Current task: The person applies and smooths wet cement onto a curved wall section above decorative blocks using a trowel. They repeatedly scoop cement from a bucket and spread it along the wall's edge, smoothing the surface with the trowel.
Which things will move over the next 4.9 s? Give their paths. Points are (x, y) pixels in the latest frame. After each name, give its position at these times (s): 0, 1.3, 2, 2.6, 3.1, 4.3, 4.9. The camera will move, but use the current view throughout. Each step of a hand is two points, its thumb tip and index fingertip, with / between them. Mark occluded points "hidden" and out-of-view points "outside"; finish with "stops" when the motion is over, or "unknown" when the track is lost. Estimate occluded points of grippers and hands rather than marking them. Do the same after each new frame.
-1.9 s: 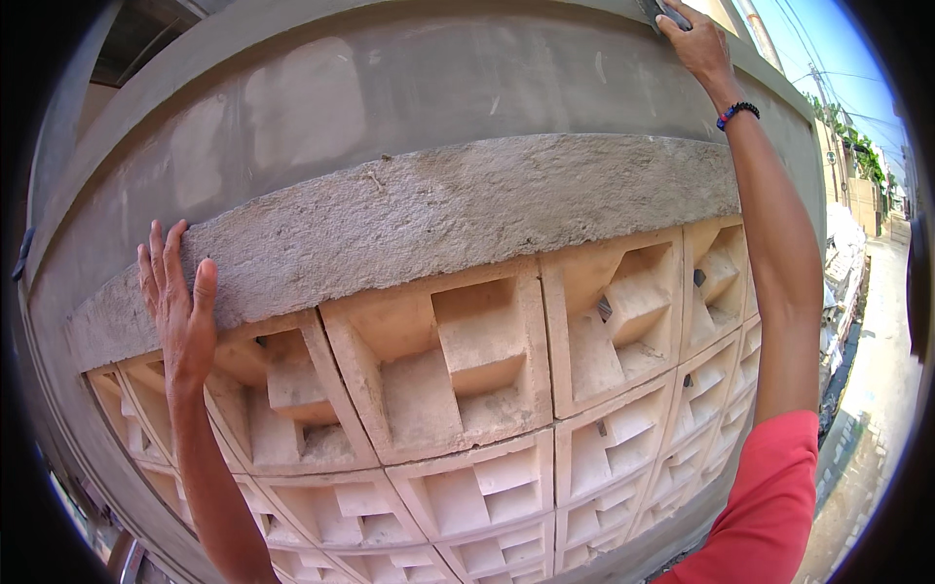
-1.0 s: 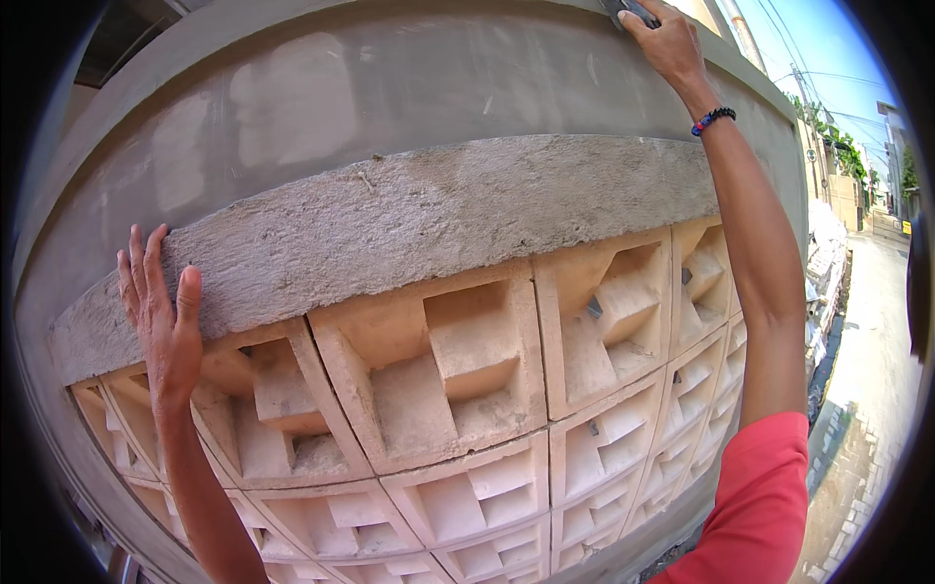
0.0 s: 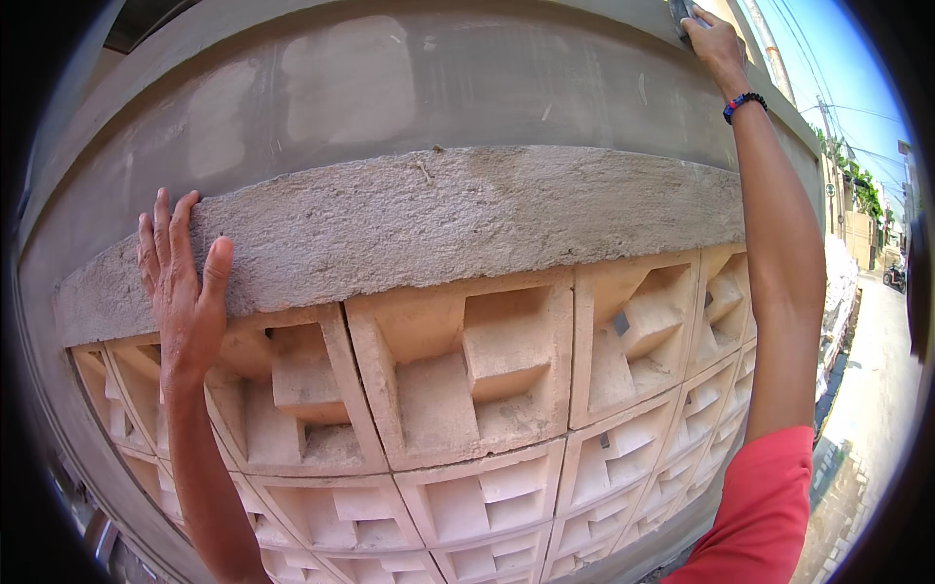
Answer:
dark gray sponge block: (682, 15) outside (679, 36) outside outside outside (659, 23)
right hand: (673, 16)/(681, 7) outside (670, 37)/(684, 19) outside outside (647, 5)/outside (661, 31)/(667, 8)

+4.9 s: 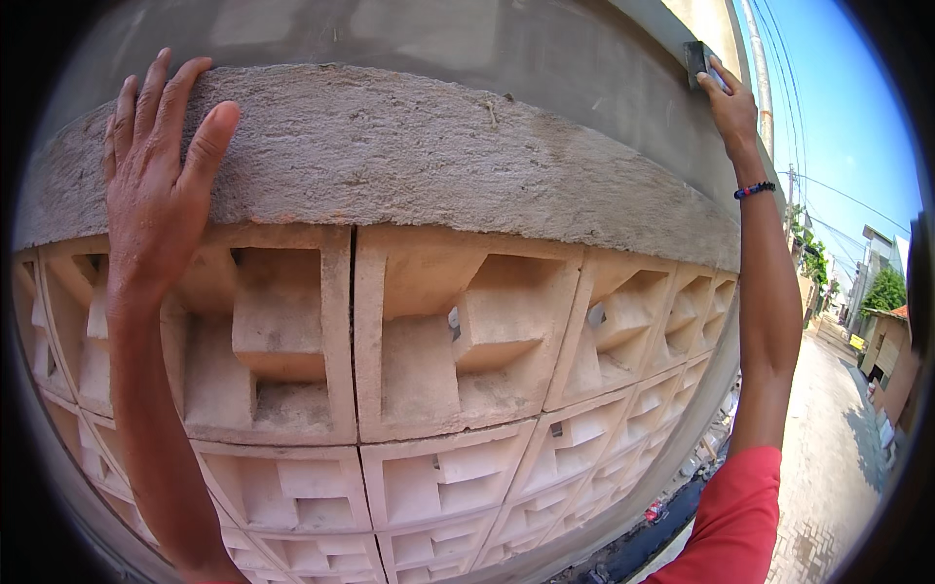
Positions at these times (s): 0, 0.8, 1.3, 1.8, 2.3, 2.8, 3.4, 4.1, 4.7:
dark gray sponge block: (701, 64) (728, 71) (698, 56) (729, 78) (711, 53) (660, 2) (672, 22) (703, 79) (708, 91)
right hand: (702, 72)/(713, 55) (723, 78)/(734, 63) (704, 71)/(712, 53) (720, 76)/(731, 65) (704, 49)/(715, 41) (649, 10)/outside (671, 15)/(681, 8) (713, 66)/(720, 54) (715, 92)/(724, 77)

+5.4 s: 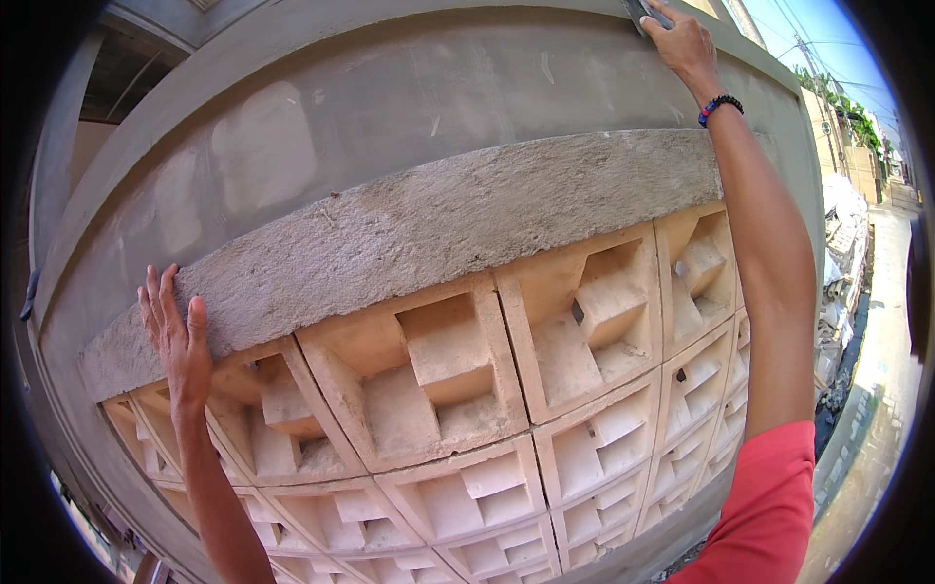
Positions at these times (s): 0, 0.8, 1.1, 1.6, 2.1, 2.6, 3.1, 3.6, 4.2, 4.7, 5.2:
dark gray sponge block: (646, 13) outside (649, 12) (673, 29) (563, 23) (408, 13) (429, 50) (507, 263) (468, 571) outside outside
right hand: (643, 22)/(642, 3) (617, 10)/outside outside (684, 22)/(678, 24) (581, 8)/(582, 19) outside/(413, 8) (481, 49)/(432, 51) (584, 289)/(487, 236) (491, 557)/(449, 568) outside outside

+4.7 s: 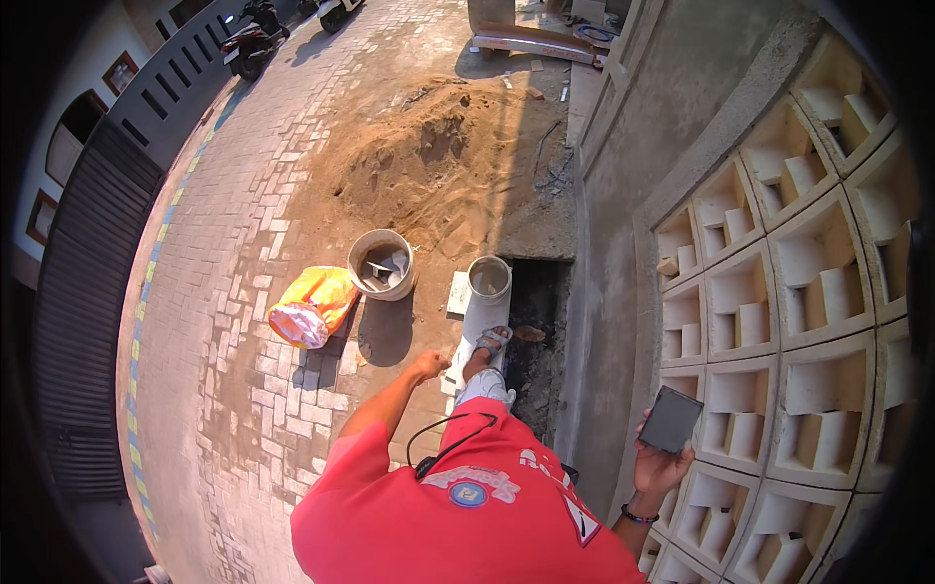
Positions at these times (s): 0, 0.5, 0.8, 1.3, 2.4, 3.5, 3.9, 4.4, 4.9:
dark gray sponge block: (671, 420) (634, 406) (674, 402) (638, 422) (503, 326) (497, 281) (501, 297) (568, 424) outside
left hand: (448, 365)/(440, 371) (442, 356)/(434, 354) (517, 302)/(510, 299) (474, 327)/(468, 324) (369, 334)/(366, 338) (297, 366)/(296, 372) (318, 321)/(317, 326) (513, 282)/(522, 275) unknown
right hand: (691, 442)/(674, 406) (656, 426)/(644, 402) (685, 428)/(679, 400) (656, 442)/(648, 420) (515, 334)/(514, 327) (489, 285)/(499, 285) (506, 291)/(506, 293) (569, 424)/(572, 428) outside

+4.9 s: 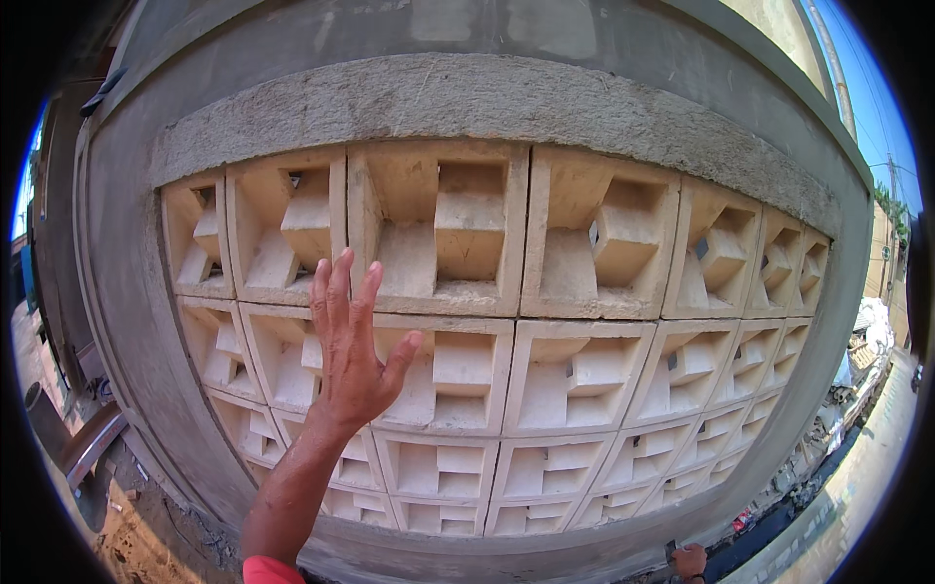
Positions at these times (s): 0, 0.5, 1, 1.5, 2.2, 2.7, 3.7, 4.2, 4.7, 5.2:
dark gray sponge block: (672, 553) (682, 13) outside outside outside outside (738, 36) outside outside outside
left hand: (409, 332)/(377, 268) (400, 73)/(349, 37) (407, 74)/(360, 42) (402, 74)/(358, 41) unknown
right hand: (680, 548)/(686, 545) (688, 27)/(699, 2) outside outside outside outside (728, 31)/(741, 28) outside outside outside

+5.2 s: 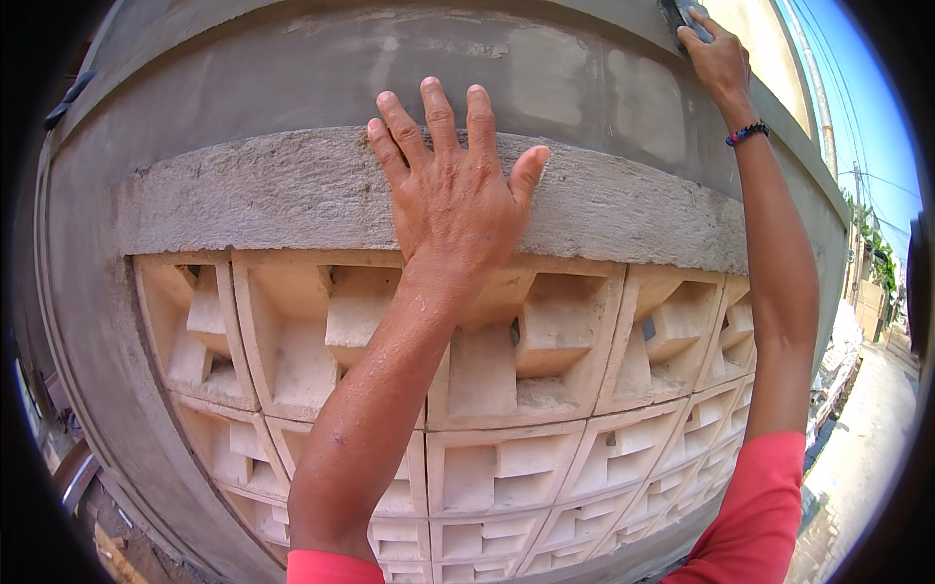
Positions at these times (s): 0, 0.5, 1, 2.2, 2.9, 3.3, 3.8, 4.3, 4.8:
dark gray sponge block: (685, 20) (663, 10) (634, 17) outside outside (754, 84) (752, 85) (759, 90) (781, 119)
right hand: (678, 23)/(680, 2) (655, 2)/outside (645, 18)/(652, 3) (622, 4)/outside outside (750, 77)/(762, 73) (752, 93)/(758, 81) (750, 88)/(755, 77) (780, 126)/(789, 117)

